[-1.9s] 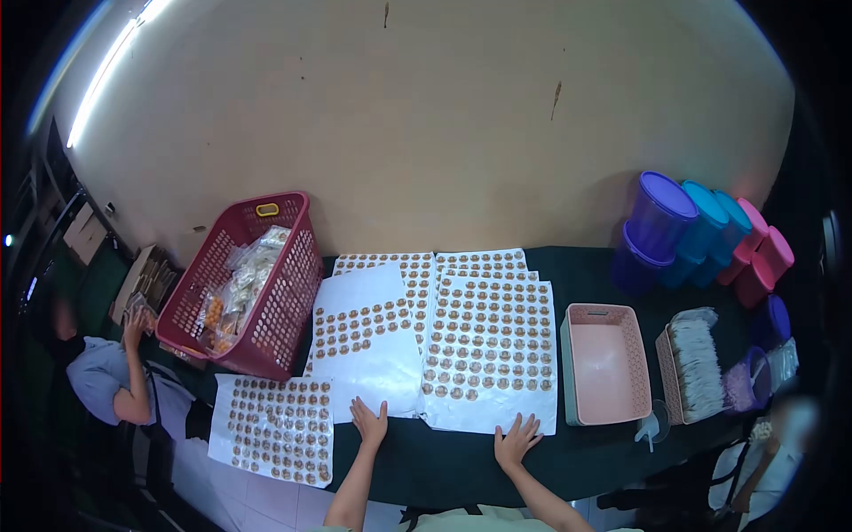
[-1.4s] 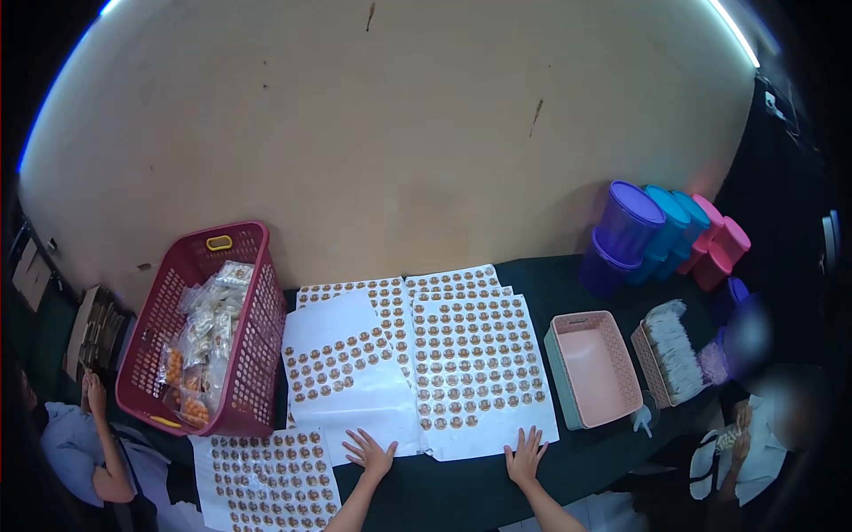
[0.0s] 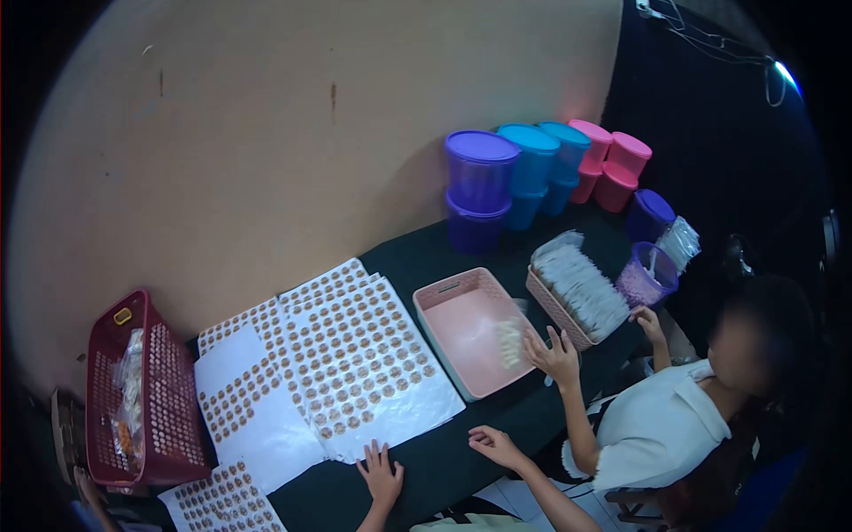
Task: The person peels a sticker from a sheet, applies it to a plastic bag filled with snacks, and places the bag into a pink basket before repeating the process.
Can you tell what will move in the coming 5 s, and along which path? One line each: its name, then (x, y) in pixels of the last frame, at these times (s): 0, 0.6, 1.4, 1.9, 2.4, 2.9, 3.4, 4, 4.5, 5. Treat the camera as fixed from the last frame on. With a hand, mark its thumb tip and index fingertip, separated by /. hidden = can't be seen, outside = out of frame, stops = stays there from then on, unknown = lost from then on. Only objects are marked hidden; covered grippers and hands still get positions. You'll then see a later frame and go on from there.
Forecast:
clear bag of white snacks: (510, 343) (487, 331) (383, 443) (387, 463) (334, 495) outside (260, 528) (278, 508) (303, 479) (315, 474)
round orange sticker: (367, 416) (367, 416) (367, 416) (367, 416) (367, 416) (370, 416) (372, 416) (368, 419) (347, 427) (326, 478)
left hand: (399, 465)/(386, 447) (395, 464)/(384, 448) (406, 445)/(386, 422) (379, 457)/(389, 438) (337, 497)/(338, 488) outside (263, 531)/(266, 525) (286, 513)/(283, 502) (311, 484)/(310, 473) (330, 483)/(321, 474)
right hand: (471, 442)/(472, 433) (485, 367)/(495, 340) (436, 479)/(421, 451) (434, 468)/(424, 457) (390, 472)/(390, 470) (367, 423)/(369, 413) (369, 422)/(374, 412) (365, 419)/(371, 417) (354, 426)/(354, 418) (335, 480)/(333, 473)

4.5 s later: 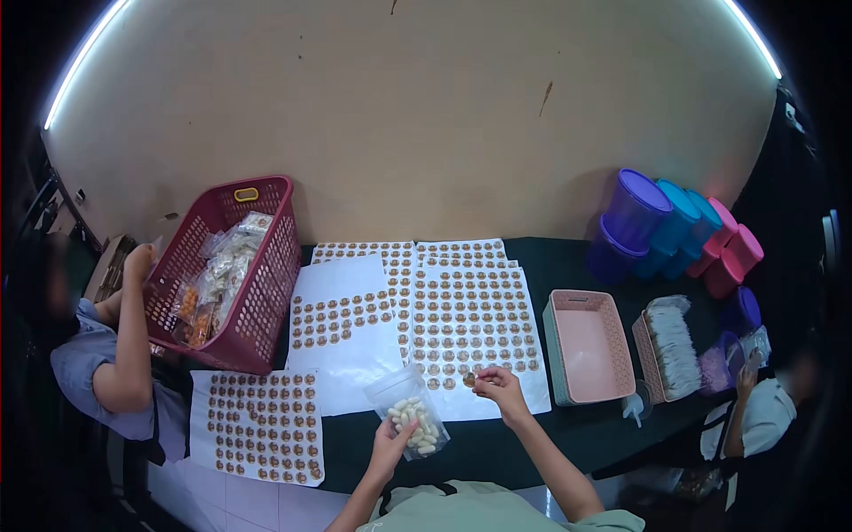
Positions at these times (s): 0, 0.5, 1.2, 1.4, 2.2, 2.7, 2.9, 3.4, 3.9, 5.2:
clear bag of white snacks: (409, 414) (425, 412) (445, 400) (435, 403) (427, 392) (420, 398) (423, 401) (420, 404) (418, 409) (410, 380)
round orange sticker: (470, 380) (436, 419) (452, 416) (447, 415) (434, 403) (431, 414) (429, 411) (427, 413) (419, 419) (412, 389)
left hand: (414, 421)/(412, 410) (435, 426)/(424, 415) (448, 423)/(434, 406) (441, 421)/(431, 407) (416, 400)/(425, 393) (397, 399)/(418, 401) (406, 407)/(424, 405) (408, 410)/(420, 406) (406, 418)/(418, 413) (403, 385)/(412, 380)
right hand: (478, 382)/(479, 374) (444, 424)/(444, 417) (457, 423)/(462, 412) (453, 417)/(458, 410) (444, 408)/(448, 400) (438, 416)/(440, 408) (434, 414)/(441, 402) (434, 416)/(442, 404) (427, 421)/(438, 409) (415, 393)/(427, 374)

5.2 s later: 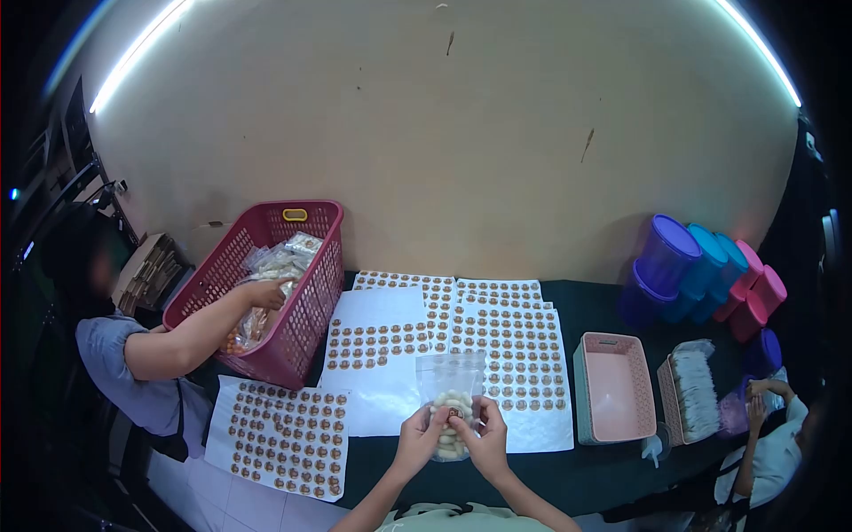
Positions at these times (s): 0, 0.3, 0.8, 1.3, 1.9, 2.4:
clear bag of white snacks: (450, 407) (441, 411) (455, 414) (451, 417) (475, 434) (467, 428)
round orange sticker: (451, 415) (446, 419) (456, 427) (452, 427) (475, 442) (466, 439)
left hand: (444, 411)/(451, 408) (431, 416)/(440, 410) (451, 435)/(451, 415) (450, 417)/(448, 413) (464, 439)/(468, 427) (455, 443)/(455, 428)
right hand: (454, 419)/(467, 403) (452, 419)/(460, 405) (462, 418)/(468, 405) (460, 421)/(466, 410) (481, 442)/(487, 429) (467, 450)/(470, 437)

